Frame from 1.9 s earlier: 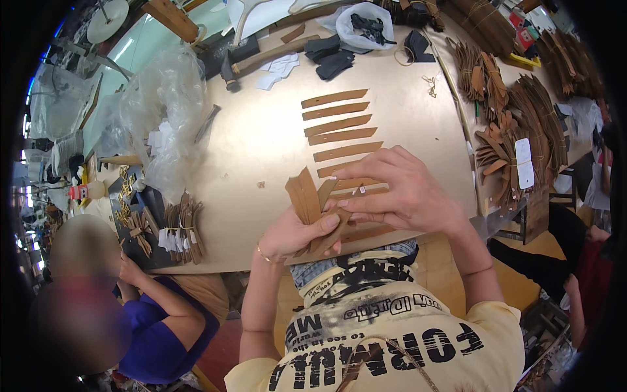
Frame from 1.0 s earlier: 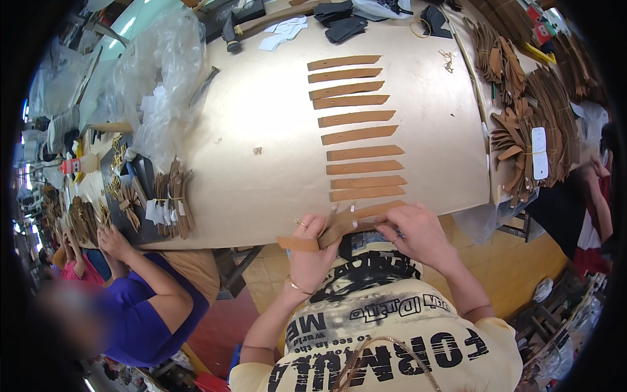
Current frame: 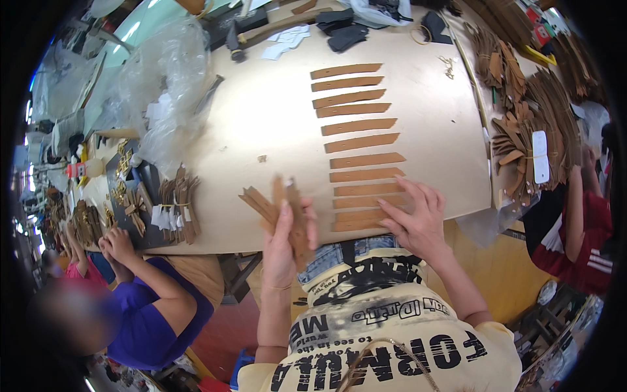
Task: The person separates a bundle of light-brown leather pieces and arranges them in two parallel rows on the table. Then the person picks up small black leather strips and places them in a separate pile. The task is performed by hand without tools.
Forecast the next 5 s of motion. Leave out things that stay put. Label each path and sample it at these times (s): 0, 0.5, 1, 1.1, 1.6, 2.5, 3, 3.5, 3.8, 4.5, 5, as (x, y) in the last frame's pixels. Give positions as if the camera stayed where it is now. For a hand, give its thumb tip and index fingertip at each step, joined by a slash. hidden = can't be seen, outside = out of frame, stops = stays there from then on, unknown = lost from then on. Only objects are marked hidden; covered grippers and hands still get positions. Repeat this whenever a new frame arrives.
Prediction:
bundle of light-brown leather strips: (284, 216) (323, 183) (332, 158) (326, 159) (240, 181) (222, 207) (229, 203) (249, 187) (248, 189) (196, 179) (198, 212)
light-brown leather strip: (362, 215) (378, 219) stops
light-brown leather strip: hidden hidden (346, 127) (342, 132) (259, 121) (284, 138) (282, 150) (253, 128) (253, 128) (253, 128) (257, 150)
light-brown leather strip: hidden hidden hidden hidden hidden hidden hidden (272, 165) (278, 166) (271, 118) (274, 117)
left hand: (283, 205)/(309, 202) (343, 175)/(360, 169) (364, 152)/(368, 137) (358, 154)/(368, 146) (244, 171)/(259, 163) (215, 188)/(231, 176) (224, 185)/(238, 171) (264, 171)/(271, 156) (255, 174)/(263, 160) (208, 152)/(208, 149) (207, 189)/(207, 184)
right hand: (384, 222)/(384, 202) (368, 164)/(358, 144) (350, 116)/(344, 103) (342, 120)/(332, 108) (272, 92)/(276, 93) (259, 192)/(267, 144) (264, 196)/(272, 152) (276, 141)/(267, 128) (289, 155)/(286, 151) (290, 113)/(288, 109) (273, 190)/(278, 141)

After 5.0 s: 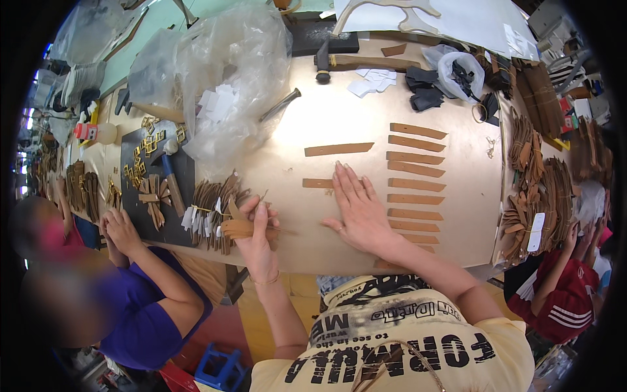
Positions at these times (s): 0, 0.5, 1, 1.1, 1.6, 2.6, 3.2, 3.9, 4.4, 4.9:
bundle of light-brown leather strips: (245, 225) (269, 221) (270, 216) (266, 218) (303, 209) (250, 214) (285, 221) (325, 232) (322, 216) (275, 166)
light-brown leather strip: (339, 149) (333, 162) stops
light-brown leather strip: hidden hidden hidden hidden hidden hidden hidden (349, 228) (348, 211) (330, 153)
left hand: (261, 206)/(257, 197) (280, 202)/(282, 187) (290, 199)/(286, 181) (286, 201)/(281, 183) (332, 205)/(332, 187) (273, 198)/(276, 196) (273, 209)/(308, 191) (332, 225)/(357, 222) (351, 217)/(350, 207) (301, 151)/(297, 145)
right hand: (323, 218)/(337, 172) (330, 195)/(343, 152) (336, 207)/(330, 174) (342, 208)/(337, 175) (348, 210)/(336, 171) (361, 199)/(364, 185) (359, 197)/(368, 175) (358, 209)/(358, 202) (343, 200)/(344, 170) (354, 154)/(352, 151)

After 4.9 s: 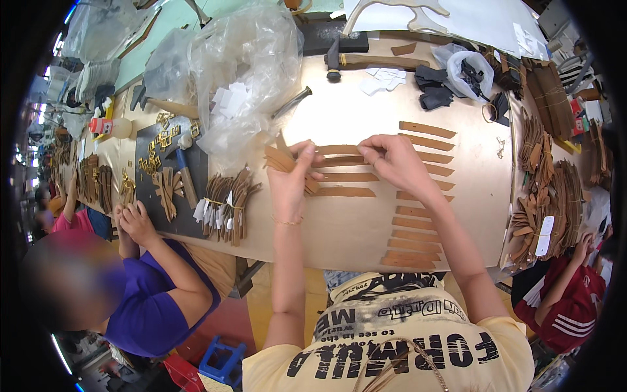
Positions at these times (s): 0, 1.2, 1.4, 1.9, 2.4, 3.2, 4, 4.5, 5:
bundle of light-brown leather strips: (286, 162) (331, 205) (321, 210) (321, 227) (257, 205) (359, 221) (299, 156) (321, 201) hidden
light-brown leather strip: hidden (344, 194) (344, 209) (345, 242) (340, 207) stops
light-brown leather strip: hidden hidden hidden hidden hidden hidden hidden (346, 196) (326, 229)
left hand: (311, 147)/(307, 141) (347, 202)/(356, 181) (340, 212)/(346, 201) (337, 241)/(342, 238) (262, 198)/(282, 183) (369, 239)/(377, 242) (284, 142)/(317, 140) (322, 191)/(348, 190) (299, 220)/(302, 216)
right hand: (363, 151)/(361, 149) (363, 215)/(371, 208) (362, 230)/(369, 216) (365, 234)/(363, 233) (373, 219)/(367, 209) (374, 225)/(372, 204) (373, 130)/(380, 120) (368, 190)/(363, 181) (362, 242)/(357, 233)

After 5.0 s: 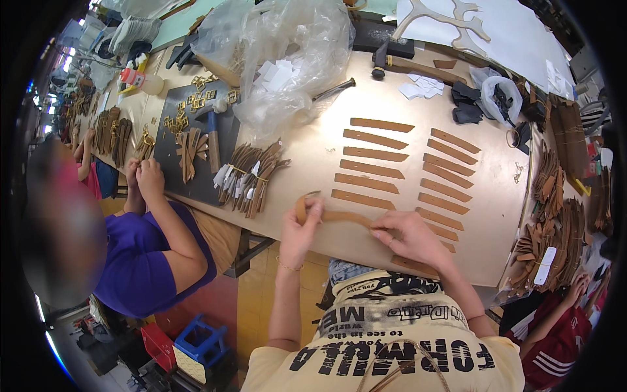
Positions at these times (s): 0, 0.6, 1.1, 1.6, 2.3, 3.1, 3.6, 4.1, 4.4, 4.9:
light-brown leather strip: (345, 218) (353, 211) (350, 211) (322, 134) (379, 113) (389, 111) stops
light-brown leather strip: (302, 209) (292, 196) (297, 189) (248, 191) (338, 167) (335, 210) (384, 236) (392, 250) (359, 221) (364, 217)
left hand: (319, 204)/(322, 201) (302, 194)/(315, 190) (307, 190)/(321, 187) (251, 186)/(272, 183) (321, 166)/(362, 167) (324, 206)/(323, 175) (381, 237)/(371, 196) (390, 262)/(394, 222) (343, 218)/(336, 195) (337, 212)/(333, 198)
right hand: (377, 236)/(374, 227) (395, 214)/(389, 196) (380, 229)/(381, 210) (344, 154)/(331, 147) (411, 114)/(409, 108) (375, 227)/(371, 226) (402, 259)/(398, 240) (404, 253)/(398, 246) (379, 230)/(378, 222) (491, 372)/(499, 366)

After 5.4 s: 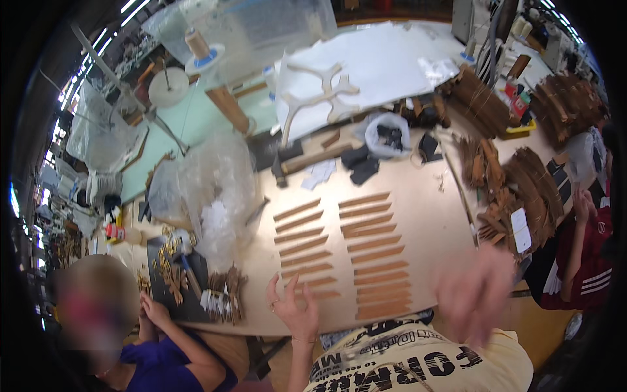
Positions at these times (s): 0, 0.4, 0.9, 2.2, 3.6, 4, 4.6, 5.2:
bunch of small black strips: hidden hidden hidden (408, 127) (339, 164) (338, 170) stops
small black strip: hidden hidden hidden hidden (326, 186) (336, 213) (340, 281) (341, 279)
left hand: (307, 287)/(297, 277) (342, 229)/(335, 215) (332, 236)/(327, 221) (360, 133)/(359, 133) (328, 197)/(322, 194) (330, 217)/(336, 218) (338, 297)/(339, 293) (338, 283)/(336, 277)
right hand: (463, 312)/(453, 309) (386, 137)/(387, 133) (388, 133)/(387, 133) (408, 120)/(405, 115) (338, 175)/(340, 159) (348, 212)/(344, 210) (341, 270)/(340, 266) (349, 283)/(346, 277)

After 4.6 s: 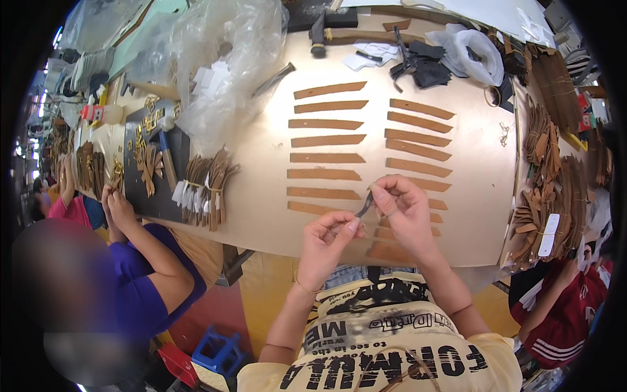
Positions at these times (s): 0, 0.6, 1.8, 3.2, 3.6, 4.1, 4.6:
small black strip: (365, 204) (373, 204) (481, 179) (483, 156) (480, 154) (475, 149) (485, 155)
left hand: (355, 223)/(357, 217) (366, 207)/(367, 198) (476, 183)/(480, 172) (475, 169)/(482, 162) (471, 167)/(477, 160) (468, 157)/(469, 157) (479, 163)/(482, 158)
right hand: (375, 191)/(372, 184) (381, 212)/(381, 203) (485, 190)/(486, 187) (484, 178)/(483, 173) (477, 179)/(477, 173) (477, 175)/(478, 169) (484, 179)/(486, 170)

